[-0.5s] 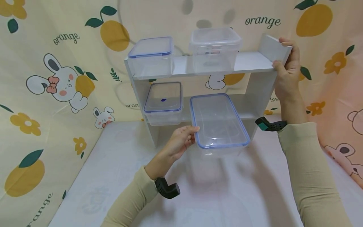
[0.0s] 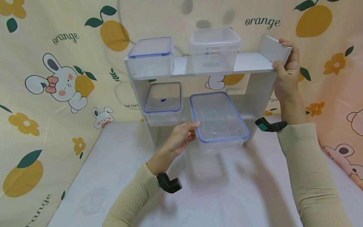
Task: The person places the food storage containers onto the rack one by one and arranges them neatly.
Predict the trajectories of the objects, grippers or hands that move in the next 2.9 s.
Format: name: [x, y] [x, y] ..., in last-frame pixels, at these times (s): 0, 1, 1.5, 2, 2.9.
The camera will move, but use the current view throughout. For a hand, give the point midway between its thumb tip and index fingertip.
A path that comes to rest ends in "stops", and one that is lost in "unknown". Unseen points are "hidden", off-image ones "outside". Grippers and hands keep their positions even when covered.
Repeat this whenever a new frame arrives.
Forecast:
large clear rectangular container with blue-rimmed lid: [218, 122] [218, 116] [220, 110] stops
left hand: [201, 126] [200, 120] [203, 116] [204, 120] [229, 136]

